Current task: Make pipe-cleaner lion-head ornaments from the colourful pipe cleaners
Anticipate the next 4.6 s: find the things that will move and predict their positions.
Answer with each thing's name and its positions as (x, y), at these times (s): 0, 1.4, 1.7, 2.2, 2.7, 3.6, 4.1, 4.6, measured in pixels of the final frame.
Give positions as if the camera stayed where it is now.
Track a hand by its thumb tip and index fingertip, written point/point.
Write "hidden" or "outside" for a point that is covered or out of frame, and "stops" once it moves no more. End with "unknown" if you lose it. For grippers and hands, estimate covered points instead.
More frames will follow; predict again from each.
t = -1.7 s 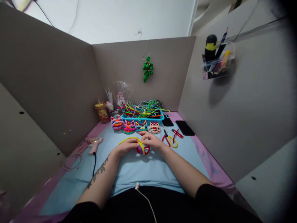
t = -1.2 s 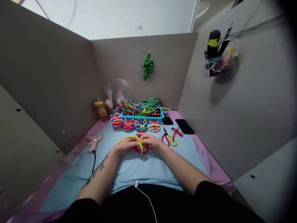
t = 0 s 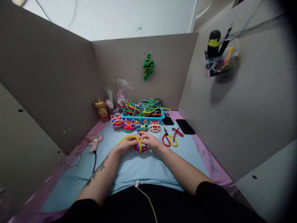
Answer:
red, purple and yellow pipe-cleaner ornament: (140, 146) (140, 136) (140, 137) (140, 137) (140, 137) (138, 134) stops
left hand: (139, 142)/(139, 142) (137, 135)/(136, 132) (139, 138)/(139, 138) (142, 139)/(141, 141) (142, 138)/(143, 138) (135, 133)/(137, 136) (136, 133)/(136, 135) (137, 134)/(132, 132)
right hand: (140, 142)/(141, 142) (142, 136)/(143, 138) (142, 137)/(142, 137) (143, 136)/(143, 137) (142, 134)/(143, 136) (143, 133)/(143, 135) (142, 134)/(145, 138) (142, 135)/(144, 138)

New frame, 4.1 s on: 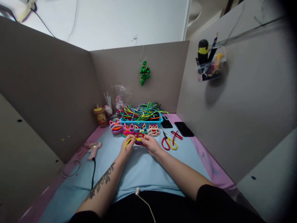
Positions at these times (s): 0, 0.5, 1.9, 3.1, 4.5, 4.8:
red, purple and yellow pipe-cleaner ornament: (139, 139) (139, 139) (139, 136) (140, 136) (148, 133) (143, 142)
left hand: (135, 138)/(135, 140) (136, 139)/(131, 137) (138, 140)/(138, 138) (137, 140)/(137, 140) (130, 135)/(130, 142) (140, 143)/(140, 140)
right hand: (141, 138)/(144, 142) (141, 139)/(143, 143) (141, 140)/(141, 142) (141, 140)/(143, 142) (150, 131)/(151, 134) (143, 139)/(144, 139)

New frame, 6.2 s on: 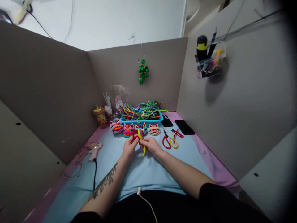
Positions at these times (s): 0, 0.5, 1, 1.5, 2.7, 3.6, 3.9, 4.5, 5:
left hand: (138, 139)/(139, 136) (136, 136)/(137, 138) (141, 141)/(139, 137) (142, 141)/(138, 133) (136, 138)/(129, 132) (136, 137)/(133, 134) (139, 139)/(134, 134) (142, 141)/(134, 132) (144, 144)/(136, 132)
right hand: (139, 140)/(141, 145) (142, 139)/(144, 144) (143, 138)/(146, 142) (143, 137)/(143, 133) (140, 141)/(142, 141) (142, 140)/(143, 141) (142, 140)/(143, 142) (143, 140)/(144, 131) (142, 142)/(143, 132)

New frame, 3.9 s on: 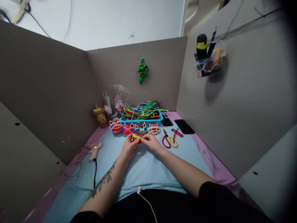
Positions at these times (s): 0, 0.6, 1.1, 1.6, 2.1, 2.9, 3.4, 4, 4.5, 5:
left hand: (139, 139)/(134, 133) (142, 140)/(134, 132) (144, 144)/(136, 132) (144, 145)/(137, 133) (142, 141)/(135, 132) (137, 138)/(131, 135) (138, 139)/(134, 136) (137, 138)/(133, 135) (137, 138)/(131, 133) (139, 139)/(129, 130)
right hand: (142, 140)/(143, 141) (143, 139)/(144, 130) (141, 141)/(143, 132) (142, 141)/(143, 132) (143, 140)/(144, 132) (141, 142)/(141, 144) (141, 143)/(138, 143) (139, 142)/(137, 143) (141, 141)/(140, 143) (142, 142)/(142, 144)

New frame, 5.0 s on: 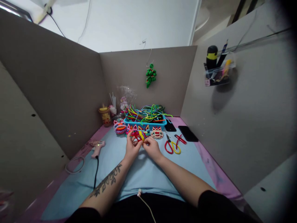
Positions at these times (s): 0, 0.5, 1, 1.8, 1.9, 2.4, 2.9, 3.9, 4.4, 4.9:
red, purple and yellow pipe-cleaner ornament: (140, 136) (141, 138) (142, 139) (141, 136) (143, 136) (147, 137) (146, 149) (143, 145) (143, 146) (141, 142)
left hand: (143, 141)/(134, 131) (143, 142)/(136, 132) (143, 146)/(140, 134) (143, 141)/(139, 132) (145, 143)/(142, 133) (140, 138)/(138, 132) (143, 147)/(147, 139) (144, 145)/(143, 134) (147, 150)/(145, 137) (140, 141)/(139, 133)
right hand: (145, 144)/(145, 146) (145, 143)/(144, 145) (146, 141)/(143, 141) (142, 142)/(141, 142) (143, 141)/(143, 139) (149, 141)/(148, 139) (146, 141)/(148, 140) (146, 142)/(146, 143) (148, 144)/(149, 147) (147, 139)/(147, 136)

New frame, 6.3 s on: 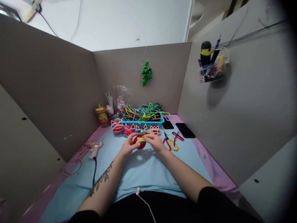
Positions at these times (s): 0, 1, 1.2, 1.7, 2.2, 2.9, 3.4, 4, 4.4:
left hand: (140, 144)/(138, 135) (143, 147)/(141, 137) (144, 148)/(142, 138) (143, 151)/(146, 142) (145, 153)/(148, 145) (140, 144)/(137, 135) (140, 145)/(139, 141) (142, 143)/(141, 145) (142, 143)/(141, 146)
right hand: (144, 138)/(142, 138) (144, 140)/(145, 142) (143, 142)/(144, 143) (146, 145)/(146, 145) (147, 145)/(145, 139) (145, 137)/(146, 133) (144, 141)/(142, 141) (146, 141)/(142, 141) (148, 142)/(142, 143)

